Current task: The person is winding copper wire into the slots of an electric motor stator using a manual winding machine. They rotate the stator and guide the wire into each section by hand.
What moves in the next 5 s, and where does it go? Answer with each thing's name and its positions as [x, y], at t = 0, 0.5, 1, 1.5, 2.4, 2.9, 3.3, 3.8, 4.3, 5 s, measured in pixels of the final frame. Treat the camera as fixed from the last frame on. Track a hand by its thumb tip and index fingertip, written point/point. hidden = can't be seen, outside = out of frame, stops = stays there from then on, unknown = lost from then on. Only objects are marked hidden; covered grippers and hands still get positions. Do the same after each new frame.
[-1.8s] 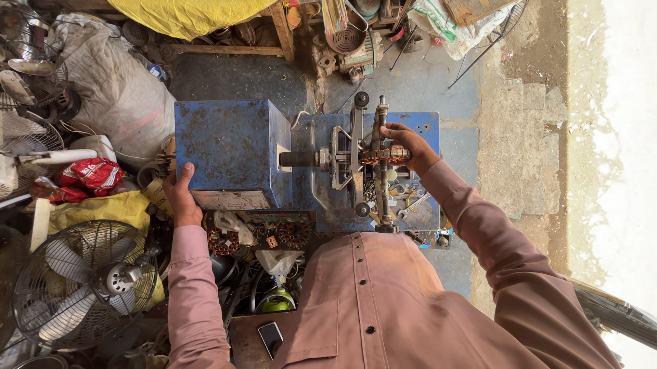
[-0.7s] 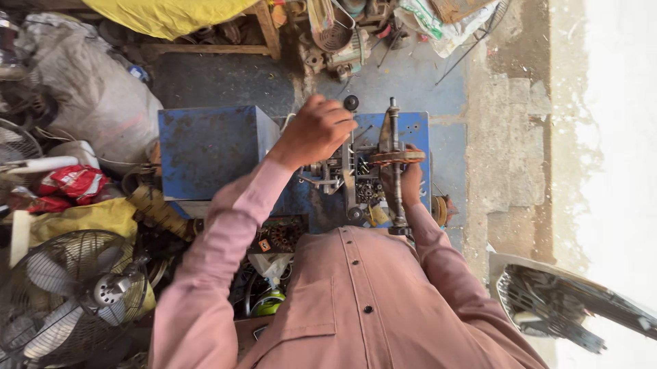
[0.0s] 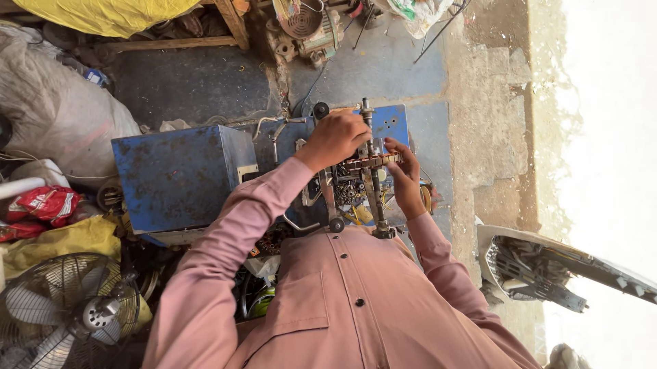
copper-wound motor stator on a steel shaft: [373, 162] [373, 161] [373, 162] [374, 162] [379, 150] [361, 168] [361, 163] [361, 159] [364, 156] [369, 148]
left hand: [370, 138]/[361, 139] [369, 178]/[363, 168] [358, 206]/[358, 206] [356, 135]/[351, 132] [348, 115]/[346, 115] [344, 109]/[344, 110] [343, 110]/[343, 112] [340, 109]/[342, 112] [342, 107]/[343, 107] [342, 106]/[343, 106]
right hand: [387, 164]/[386, 147] [377, 148]/[372, 156] [368, 177]/[368, 175] [366, 195]/[368, 180] [380, 159]/[383, 150] [354, 179]/[339, 165] [354, 169]/[343, 166] [352, 171]/[340, 162] [393, 138]/[376, 142] [376, 153]/[387, 142]

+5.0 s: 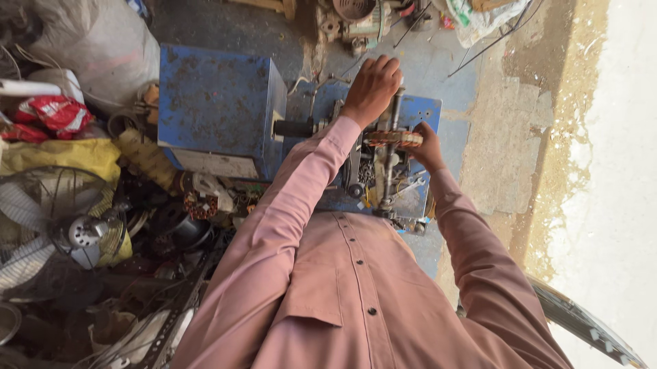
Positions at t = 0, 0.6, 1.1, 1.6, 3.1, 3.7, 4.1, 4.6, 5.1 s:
left hand: [390, 81]/[391, 82] [391, 80]/[391, 82] [393, 79]/[390, 83] [283, 87]/[287, 66] [300, 191]/[295, 191] [214, 200]/[218, 200] outside/[374, 349] [131, 115]/[127, 142] [160, 123]/[167, 115]
right hand: [400, 144]/[413, 135] [398, 138]/[387, 132] [393, 137]/[382, 133] [418, 105]/[407, 111] [382, 123]/[386, 106] [380, 123]/[386, 107] [388, 120]/[391, 109] [385, 123]/[390, 108] [384, 125]/[387, 107]

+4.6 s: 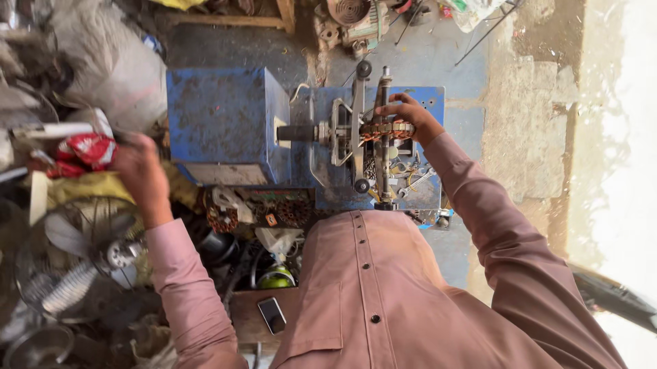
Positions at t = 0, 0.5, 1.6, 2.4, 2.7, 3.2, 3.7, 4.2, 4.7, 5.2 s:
left hand: [144, 131]/[143, 156] [172, 138]/[179, 131] [170, 138]/[183, 139] [170, 136]/[181, 132] stops

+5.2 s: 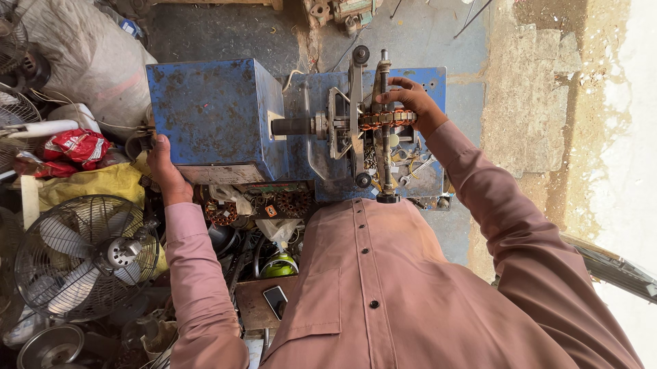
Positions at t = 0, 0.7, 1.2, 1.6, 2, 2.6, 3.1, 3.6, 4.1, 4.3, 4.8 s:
right hand: [382, 100]/[383, 81] [382, 99]/[384, 80] [381, 100]/[384, 80] [382, 100]/[385, 81] [381, 101]/[385, 80] [382, 100]/[386, 80] [381, 99]/[385, 80] [381, 100]/[384, 80] [381, 99]/[384, 78] [381, 100]/[386, 77] [382, 100]/[394, 71]

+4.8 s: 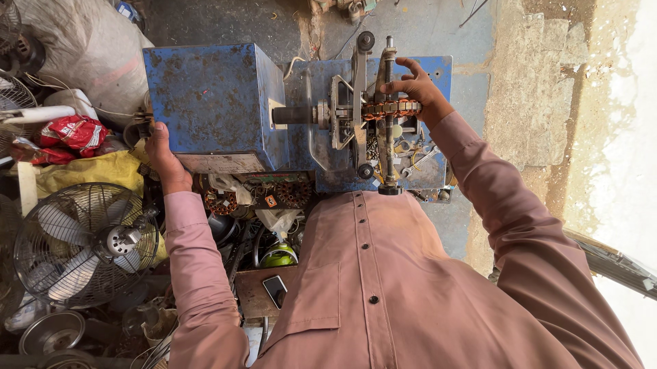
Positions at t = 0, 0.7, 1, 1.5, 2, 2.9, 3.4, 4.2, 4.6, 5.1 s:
right hand: [385, 90]/[398, 60] [383, 88]/[388, 66] [384, 88]/[387, 67] [384, 88]/[388, 65] [384, 88]/[388, 66] [383, 88]/[386, 66] [384, 89]/[387, 67] [385, 88]/[388, 65] [385, 88]/[389, 66] [419, 76]/[426, 74]

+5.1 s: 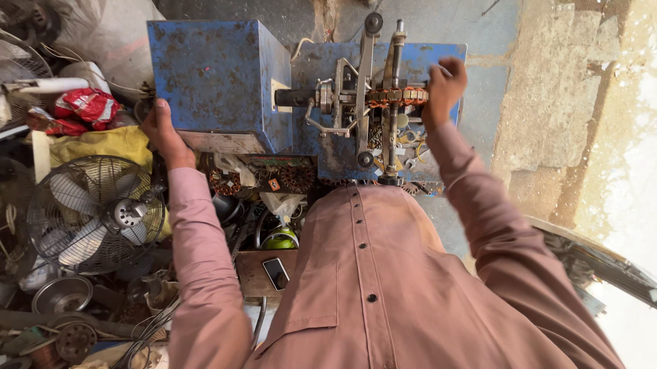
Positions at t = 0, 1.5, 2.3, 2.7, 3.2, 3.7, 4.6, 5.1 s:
copper-wound motor stator on a steel shaft: [397, 97] [423, 95] [415, 99] [420, 98] [414, 97] [418, 99] [400, 94] [399, 91]
left hand: [161, 104]/[169, 101] [404, 132]/[401, 128] [407, 76]/[405, 70] [417, 71]/[412, 62] [409, 56]/[408, 48] [402, 46]/[397, 56] [407, 43]/[408, 41] [424, 37]/[416, 31]
right hand: [430, 66]/[438, 64] [423, 118]/[429, 107] [403, 126]/[412, 104] [344, 163]/[333, 138] [449, 97]/[438, 92] [419, 103]/[427, 95] [408, 96]/[401, 92] [404, 88]/[396, 84]

